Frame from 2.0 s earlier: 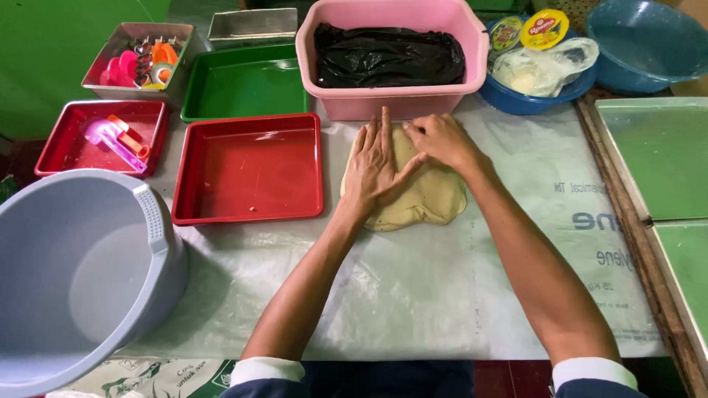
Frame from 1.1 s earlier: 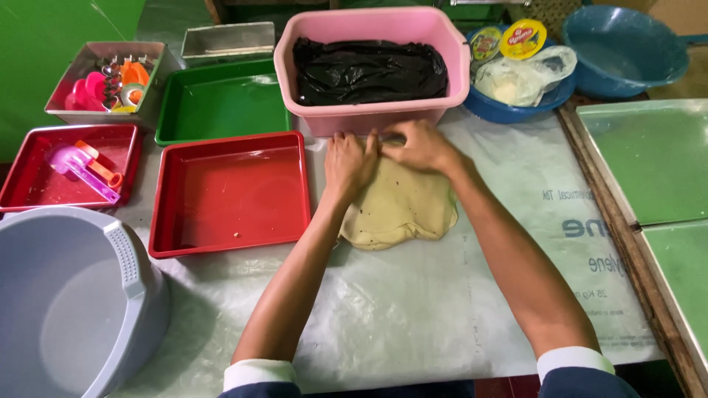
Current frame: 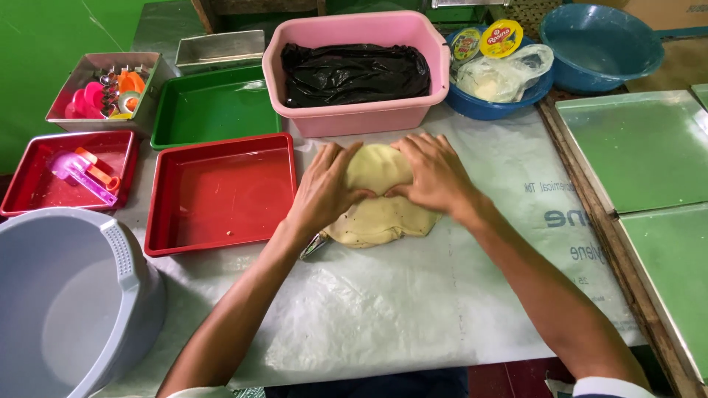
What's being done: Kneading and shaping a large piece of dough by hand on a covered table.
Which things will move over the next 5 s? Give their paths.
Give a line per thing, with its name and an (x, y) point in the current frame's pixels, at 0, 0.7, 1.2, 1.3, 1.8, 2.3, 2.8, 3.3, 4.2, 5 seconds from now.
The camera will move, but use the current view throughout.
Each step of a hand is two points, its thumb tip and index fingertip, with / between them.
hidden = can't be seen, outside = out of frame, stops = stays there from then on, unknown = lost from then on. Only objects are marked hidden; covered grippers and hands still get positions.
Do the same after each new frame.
left hand: (371, 198)/(359, 143) (360, 163)/(346, 170) (402, 166)/(378, 164) (400, 163)/(376, 161) (397, 169)/(362, 136) (397, 176)/(373, 155) (404, 163)/(381, 168) (404, 154)/(383, 136) (309, 130)/(322, 117) (346, 149)/(344, 135)
right hand: (381, 197)/(392, 148) (365, 164)/(368, 163) (375, 181)/(389, 185) (373, 182)/(386, 182) (373, 175)/(381, 171) (407, 156)/(409, 165) (404, 145)/(399, 151) (427, 123)/(411, 135) (346, 130)/(331, 132) (373, 125)/(358, 123)

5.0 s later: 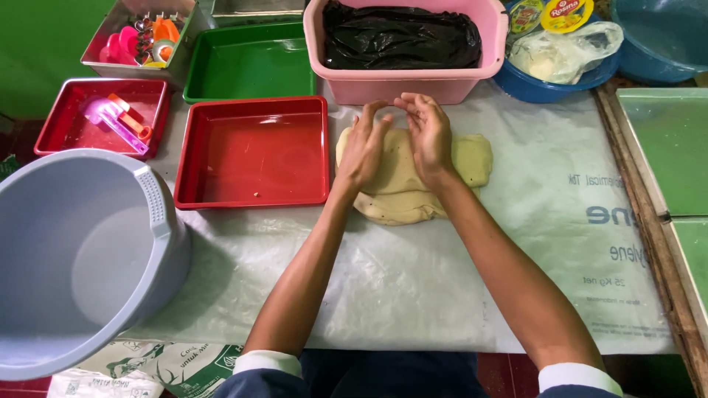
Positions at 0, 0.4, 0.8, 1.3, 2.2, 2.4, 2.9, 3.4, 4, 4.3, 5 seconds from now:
left hand: (389, 118)/(387, 104) (363, 117)/(376, 102) (356, 111)/(363, 118) (411, 150)/(376, 119) (455, 156)/(424, 126) (452, 157)/(424, 127) (453, 151)/(422, 126) (449, 144)/(418, 119) (473, 202)/(442, 133) (469, 201)/(446, 136) (411, 175)/(410, 131)
right hand: (421, 95)/(404, 92) (392, 139)/(379, 133) (404, 150)/(392, 135) (469, 135)/(465, 122) (478, 125)/(465, 117) (467, 126)/(455, 115) (450, 130)/(449, 123) (453, 124)/(454, 137) (467, 128)/(470, 121) (441, 129)/(434, 118) (413, 155)/(420, 130)

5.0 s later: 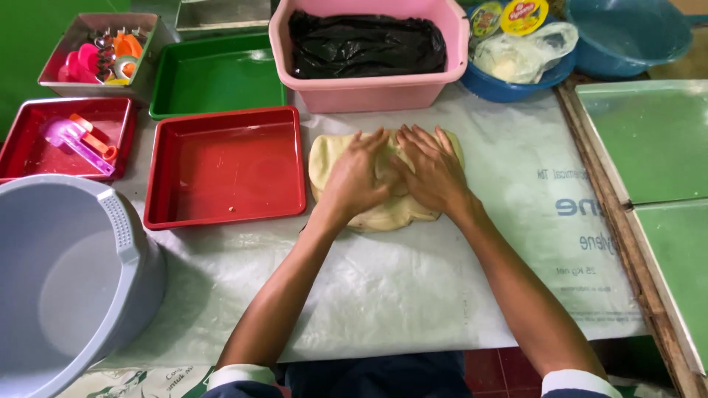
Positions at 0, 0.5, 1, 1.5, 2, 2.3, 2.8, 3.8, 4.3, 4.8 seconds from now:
large piece of pale yellow dough: (385, 179) (381, 182) (386, 180) (382, 183) (381, 182) (383, 178) (388, 180) (391, 185) (398, 183) (418, 171)
left hand: (389, 179)/(385, 135) (389, 168)/(387, 138) (364, 167)/(344, 114) (342, 129)/(342, 113) (345, 125)/(343, 120) (342, 135)/(329, 128) (345, 151)/(326, 131) (354, 130)/(323, 145) (371, 141)/(337, 118) (402, 119)/(367, 104)
right hand: (390, 159)/(396, 133) (422, 117)/(408, 112) (392, 108)/(379, 107) (346, 150)/(356, 134) (349, 149)/(359, 133) (348, 144)/(360, 132) (350, 146)/(361, 133) (366, 150)/(368, 136) (390, 129)/(376, 128) (355, 210)/(413, 122)

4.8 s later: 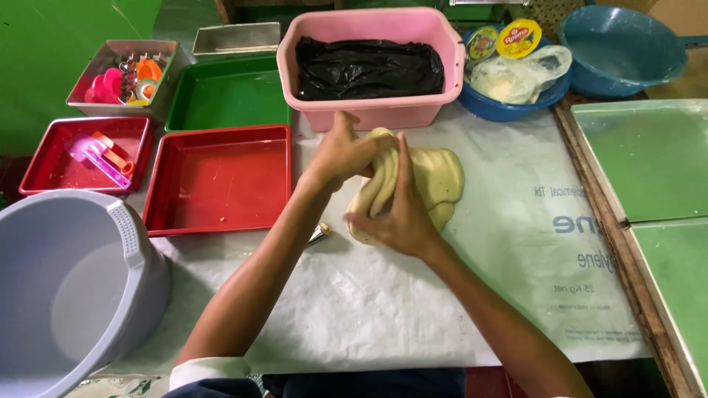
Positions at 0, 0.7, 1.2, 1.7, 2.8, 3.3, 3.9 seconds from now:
left hand: (391, 136)/(360, 122) (420, 150)/(398, 115) (459, 189)/(439, 131) (416, 167)/(395, 106) (466, 215)/(443, 153) (444, 187)/(425, 153) (447, 182)/(413, 140)
right hand: (344, 222)/(400, 138) (417, 190)/(432, 136) (447, 140)/(445, 123) (421, 130)/(410, 120) (439, 131)/(423, 120) (419, 171)/(425, 143) (427, 169)/(427, 140)

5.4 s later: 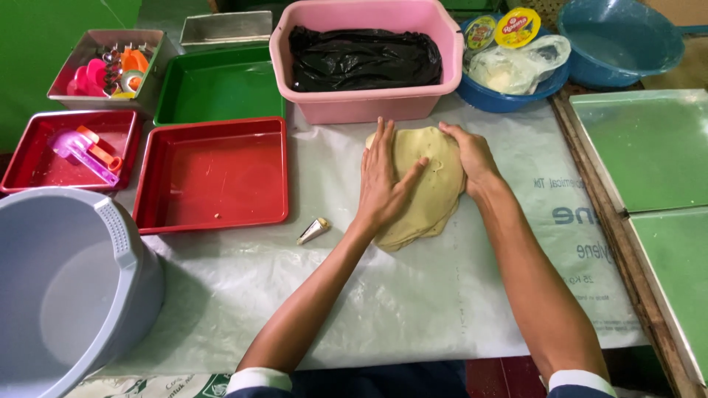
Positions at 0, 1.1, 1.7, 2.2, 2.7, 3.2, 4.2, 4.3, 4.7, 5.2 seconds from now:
large piece of pale yellow dough: (415, 186) (402, 185) (399, 189) (386, 188) (386, 195) (388, 188) (370, 187) (370, 184) (370, 187) (369, 195)
left hand: (425, 160)/(391, 120) (395, 158)/(379, 125) (391, 155)/(372, 122) (358, 169)/(352, 128) (407, 101)/(411, 99) (393, 145)/(390, 121) (361, 124)/(373, 109) (369, 130)/(387, 115) (392, 134)/(384, 119) (391, 153)/(377, 121)
right hand: (443, 124)/(440, 133) (455, 125)/(430, 127) (407, 128)/(405, 110) (359, 142)/(385, 108) (339, 163)/(361, 121) (420, 153)/(408, 150) (318, 200)/(366, 144) (317, 200)/(361, 142) (361, 147)/(349, 122) (383, 128)/(367, 104)

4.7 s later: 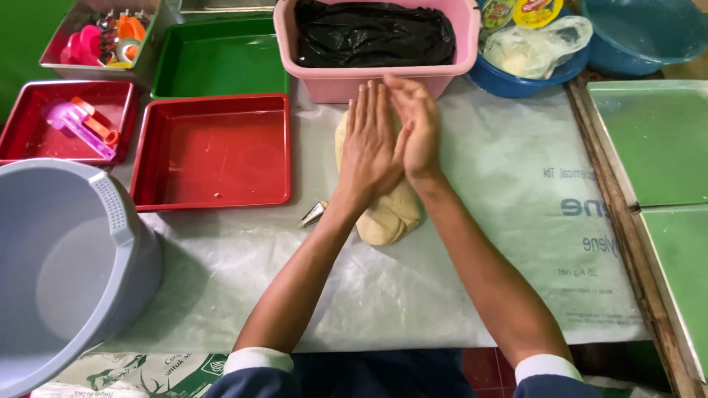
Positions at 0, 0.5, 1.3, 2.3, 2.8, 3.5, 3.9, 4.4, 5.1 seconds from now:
left hand: (403, 124)/(396, 107) (401, 143)/(388, 109) (339, 105)/(352, 76) (371, 116)/(357, 97) (402, 146)/(376, 94) (398, 119)/(386, 107) (398, 118)/(382, 111) (401, 125)/(396, 116) (411, 120)/(402, 120)
right hand: (371, 136)/(359, 109) (395, 117)/(378, 90) (350, 170)/(360, 136) (393, 103)/(378, 85) (410, 101)/(398, 94) (398, 105)/(402, 122) (401, 103)/(404, 119) (402, 102)/(407, 123) (426, 99)/(420, 125)

